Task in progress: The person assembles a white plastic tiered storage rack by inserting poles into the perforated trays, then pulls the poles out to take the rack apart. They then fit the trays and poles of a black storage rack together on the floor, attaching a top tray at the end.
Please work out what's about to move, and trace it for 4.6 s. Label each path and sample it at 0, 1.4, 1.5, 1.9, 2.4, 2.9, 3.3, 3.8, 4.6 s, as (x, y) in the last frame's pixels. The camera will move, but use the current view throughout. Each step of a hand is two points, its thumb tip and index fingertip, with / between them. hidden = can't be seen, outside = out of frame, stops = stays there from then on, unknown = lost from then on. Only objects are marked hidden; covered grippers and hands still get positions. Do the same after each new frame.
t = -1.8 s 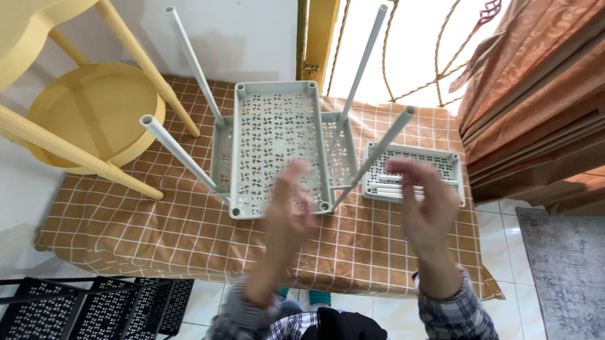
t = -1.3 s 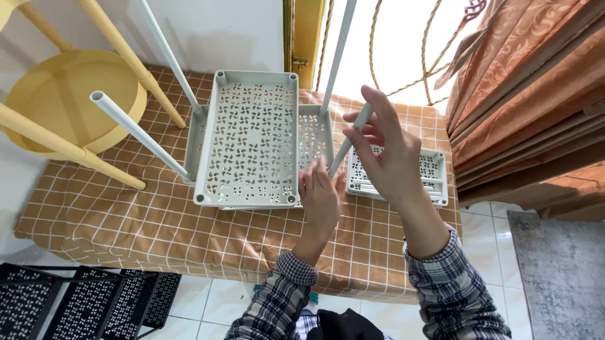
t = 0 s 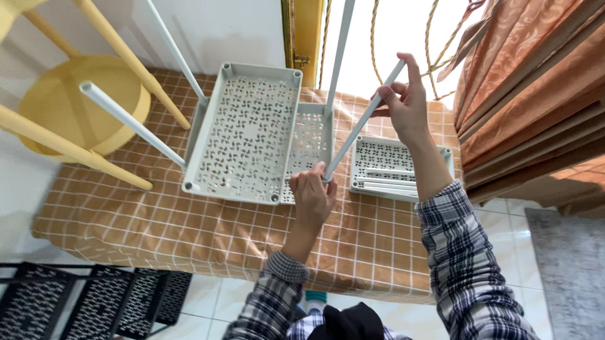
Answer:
white plastic pole: (365, 118) (275, 126) (278, 130) (294, 149) (279, 120) stops
white plastic pole: (133, 126) (133, 126) (133, 126) (133, 126) (133, 126) (133, 126) (133, 126) (143, 110) (186, 108)
left hand: (331, 176)/(321, 162) (298, 145)/(295, 126) (301, 150)/(293, 126) (310, 163)/(308, 142) (275, 161)/(279, 147) (226, 180)/(231, 179) (252, 166)/(226, 138) (253, 168)/(242, 148) (252, 163)/(238, 140)
right hand: (379, 86)/(399, 51) (297, 195)/(297, 184) (300, 191)/(301, 180) (313, 187)/(316, 166) (330, 174)/(328, 155) (295, 148)/(286, 122) (191, 133)/(174, 68) (188, 102)/(148, 55) (224, 93)/(214, 47)

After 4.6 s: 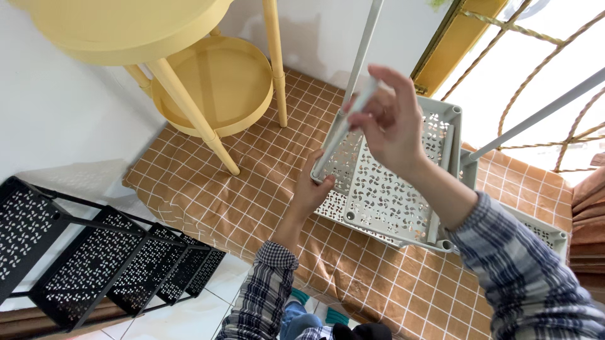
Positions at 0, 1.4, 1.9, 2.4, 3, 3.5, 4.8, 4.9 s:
white plastic pole: (344, 127) (445, 166) (425, 178) (423, 185) (431, 183) (440, 182) stops
white plastic pole: (363, 52) (363, 52) (363, 52) (363, 52) (363, 52) (373, 72) (413, 90) (417, 89)
left hand: (332, 178)/(325, 151) (326, 183)/(325, 159) (408, 191)/(431, 174) (403, 196)/(427, 189) (341, 135)/(343, 111) (359, 162)/(371, 159) (361, 155)/(362, 154) (357, 155)/(360, 152)
right hand: (355, 111)/(371, 66) (493, 221)/(504, 219) (404, 248)/(411, 228) (390, 249)/(405, 235) (377, 127)/(414, 71) (377, 85)/(414, 44) (442, 85)/(489, 61) (450, 93)/(505, 74)

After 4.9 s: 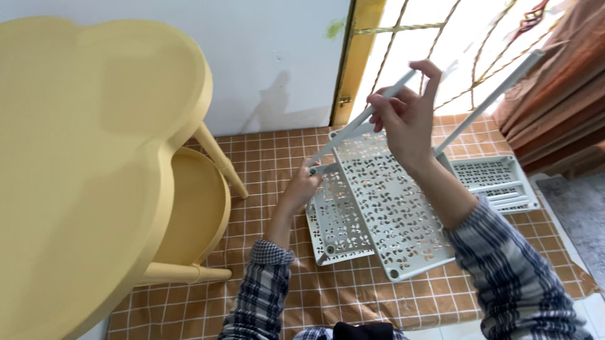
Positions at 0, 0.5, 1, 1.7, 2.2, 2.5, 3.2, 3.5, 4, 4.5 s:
white plastic pole: (361, 117) (420, 180) (408, 181) (437, 196) stops
white plastic pole: (487, 104) (487, 104) (487, 104) (487, 104) (457, 111) (464, 107) (461, 133) (447, 107) (455, 112) (421, 163)
left hand: (320, 176)/(320, 171) (386, 169)/(395, 159) (397, 179)/(390, 178) (399, 161)/(390, 145) (386, 172)/(381, 161) (372, 167)/(380, 165) (371, 163)/(381, 165) (370, 161)/(379, 161) (381, 152)/(382, 153) (411, 164)/(414, 153)
right hand: (377, 97)/(411, 66) (436, 230)/(449, 233) (405, 239)/(405, 222) (471, 124)/(505, 83) (419, 108)/(446, 62) (442, 98)/(472, 58) (443, 132)/(473, 102) (449, 84)/(480, 51) (503, 86)/(533, 74) (476, 207)/(488, 206)

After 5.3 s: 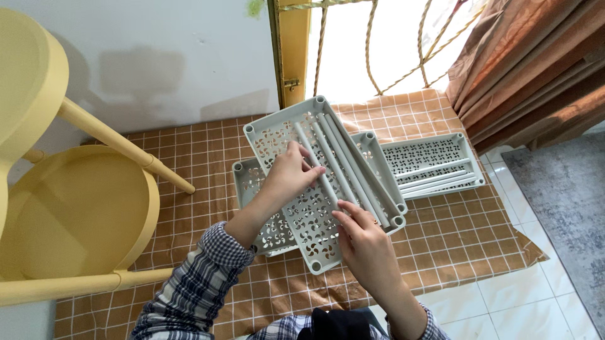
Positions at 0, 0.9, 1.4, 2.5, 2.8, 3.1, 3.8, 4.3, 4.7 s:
white perforated tray: (320, 181) (322, 185) (350, 185) (445, 165) (421, 167) (403, 172) (403, 167) (435, 165) (435, 165)
white plastic pole: (319, 174) (431, 175) stops
left hand: (321, 168)/(307, 158) (290, 122)/(304, 96) (277, 117)/(292, 86) (365, 174)/(350, 150) (351, 177)/(341, 158) (343, 183)/(334, 167) (353, 179)/(337, 163) (355, 209)/(356, 180) (313, 185)/(322, 164)
right hand: (339, 229)/(335, 212) (347, 253)/(392, 225) (400, 237)/(430, 199) (491, 165)/(485, 139) (462, 165)/(456, 141) (444, 172)/(439, 149) (440, 165)/(444, 138) (377, 194)/(366, 172) (352, 181)/(344, 159)

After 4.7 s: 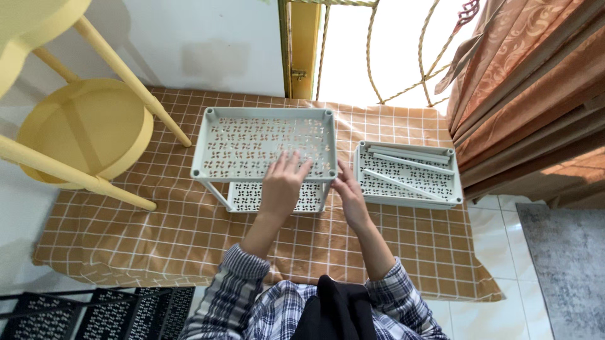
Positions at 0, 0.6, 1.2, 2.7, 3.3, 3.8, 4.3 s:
white two-tier storage rack: (269, 162) (245, 184) (244, 204) (229, 191) (251, 198) (250, 196) (210, 198)
left hand: (296, 172)/(309, 155) (310, 139)/(333, 119) (321, 151)/(318, 139) (312, 142)/(330, 113) (279, 164)/(282, 134) (199, 125)/(221, 142) (259, 125)/(257, 150)
right hand: (335, 178)/(334, 157) (349, 145)/(335, 152) (344, 148)/(342, 153) (336, 159)/(371, 133) (389, 124)/(403, 108) (391, 98)/(407, 77) (286, 183)/(296, 168)

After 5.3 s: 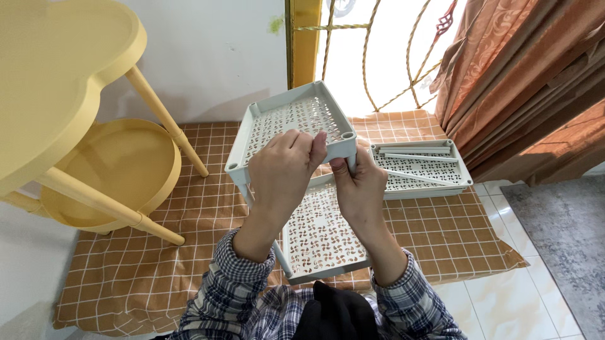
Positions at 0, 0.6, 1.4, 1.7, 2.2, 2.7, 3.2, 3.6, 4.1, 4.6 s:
white two-tier storage rack: (307, 184) (325, 187) (322, 189) (303, 193) (295, 188) (293, 190) (300, 190) (327, 174) (340, 166) (331, 193)
left hand: (326, 134)/(307, 155) (336, 137)/(329, 142) (316, 160)/(313, 151) (339, 159)/(337, 149) (341, 156)/(337, 146) (348, 148)/(339, 148) (359, 145)/(352, 141) (353, 145)/(341, 136) (242, 132)/(253, 141) (308, 137)/(297, 149)
right hand: (332, 152)/(338, 153) (352, 143)/(355, 148) (409, 101)/(393, 121) (378, 166)/(386, 140) (347, 164)/(350, 164) (351, 156)/(357, 160) (360, 159)/(400, 125) (390, 130)/(408, 105) (430, 95)/(445, 72) (407, 106)/(418, 90)

